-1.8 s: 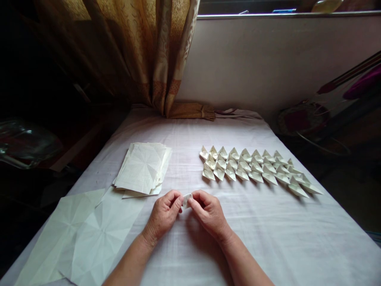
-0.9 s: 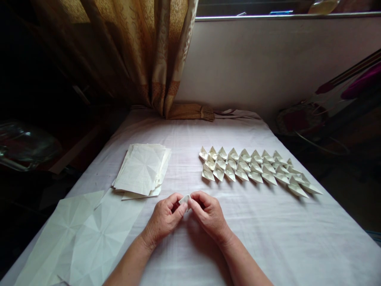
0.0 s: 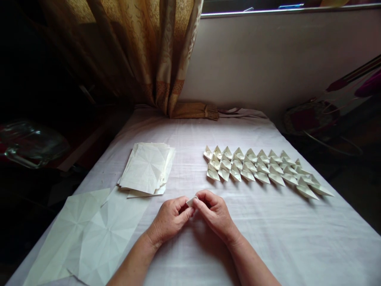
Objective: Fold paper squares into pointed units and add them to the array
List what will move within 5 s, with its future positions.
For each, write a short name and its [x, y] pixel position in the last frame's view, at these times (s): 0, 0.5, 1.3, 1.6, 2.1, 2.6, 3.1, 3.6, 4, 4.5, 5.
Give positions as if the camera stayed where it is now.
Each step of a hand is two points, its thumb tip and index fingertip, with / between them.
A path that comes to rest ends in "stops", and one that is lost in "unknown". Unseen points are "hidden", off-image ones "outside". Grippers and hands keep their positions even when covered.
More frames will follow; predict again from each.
small folded paper boat unit: [192, 202] [192, 203] [191, 204] [189, 199] [188, 198] [193, 206] [195, 203] [194, 202] [196, 204] [197, 204] [195, 212]
left hand: [194, 209]/[188, 218] [194, 211]/[187, 219] [191, 200]/[188, 206] [186, 195]/[184, 200] [189, 200]/[186, 195] [180, 198]/[185, 195] [182, 217]/[195, 206] [189, 220]/[197, 205] [192, 225]/[198, 206] [193, 225]/[195, 206] [190, 232]/[199, 215]
right hand: [195, 200]/[196, 206] [197, 199]/[196, 203] [194, 202]/[193, 208] [190, 207]/[193, 211] [194, 199]/[194, 205] [202, 205]/[203, 213] [202, 198]/[200, 200] [201, 211]/[196, 198] [202, 211]/[197, 197] [206, 224]/[202, 205] [201, 225]/[195, 208]

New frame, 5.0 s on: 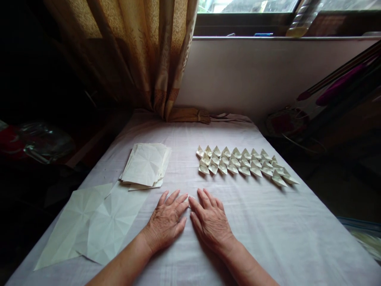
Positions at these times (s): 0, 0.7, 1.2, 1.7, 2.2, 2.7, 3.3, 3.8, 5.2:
left hand: [184, 217]/[191, 203] [188, 219]/[192, 203] [189, 219]/[192, 203] [188, 218]/[192, 202] [187, 213]/[192, 199] [185, 217]/[187, 202] [181, 215]/[186, 204] [180, 214]/[187, 203] [188, 195]/[187, 196]
right hand: [193, 211]/[189, 197] [195, 220]/[191, 204] [192, 213]/[190, 198] [194, 212]/[193, 197] [194, 212]/[193, 197] [194, 212]/[193, 197] [189, 209]/[186, 196] [189, 214]/[185, 200] [192, 196]/[189, 195]

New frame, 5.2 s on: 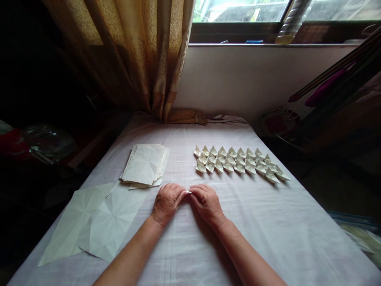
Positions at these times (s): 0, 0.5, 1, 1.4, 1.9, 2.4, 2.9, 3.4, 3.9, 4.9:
left hand: [186, 193]/[185, 194] [184, 189]/[185, 192] [183, 191]/[183, 194] [184, 191]/[184, 194] [182, 187]/[180, 191] [175, 188]/[174, 189] [184, 198]/[186, 200] [184, 192]/[183, 196] [182, 191]/[180, 193] [175, 192]/[179, 193]
right hand: [190, 194]/[187, 193] [187, 190]/[186, 194] [187, 191]/[185, 197] [187, 191]/[185, 196] [190, 187]/[189, 192] [196, 187]/[194, 190] [196, 193]/[192, 193] [188, 194]/[190, 196] [190, 191]/[189, 192] [194, 195]/[194, 195]

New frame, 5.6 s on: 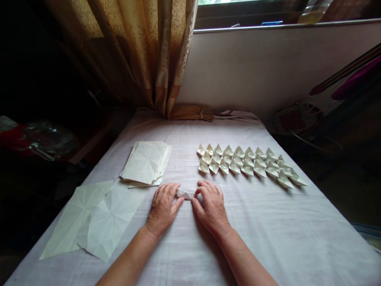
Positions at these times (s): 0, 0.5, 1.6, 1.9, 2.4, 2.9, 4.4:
left hand: [180, 198]/[180, 186] [179, 198]/[183, 198] [181, 200]/[184, 197] [181, 201]/[185, 200] [181, 201]/[183, 195] [183, 201]/[187, 199] [182, 203]/[185, 202]
right hand: [195, 199]/[195, 195] [192, 200]/[190, 191] [191, 200]/[189, 202] [190, 200]/[187, 201] [189, 197]/[188, 201] [192, 198]/[188, 201] [192, 195]/[192, 200]

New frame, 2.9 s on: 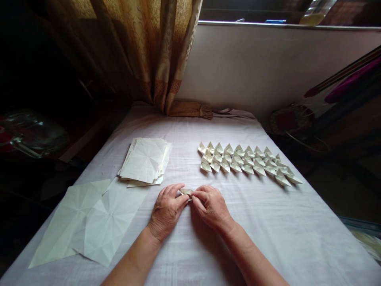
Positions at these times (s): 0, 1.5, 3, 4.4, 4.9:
small folded paper boat unit: [186, 193] [187, 196] [269, 178] [274, 184] [279, 184]
right hand: [195, 197]/[190, 200] [194, 194]/[194, 199] [274, 188]/[272, 186] [281, 193]/[278, 190] [285, 194]/[281, 191]

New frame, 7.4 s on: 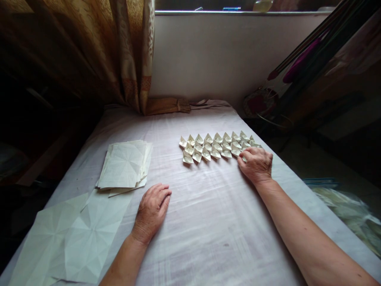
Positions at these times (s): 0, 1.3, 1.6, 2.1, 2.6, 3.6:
creased white paper square: [123, 164] [123, 164] [123, 164] [124, 166] [141, 167] [177, 203]
left hand: [168, 196]/[171, 193] [168, 197]/[172, 194] [154, 192]/[160, 186] [138, 186]/[127, 174] [150, 189]/[153, 186] [163, 207]/[166, 198]
right hand: [241, 155]/[241, 157] [201, 172]/[200, 173] [186, 175]/[185, 177] [187, 176]/[185, 178] [182, 185]/[176, 174] [195, 196]/[197, 203]

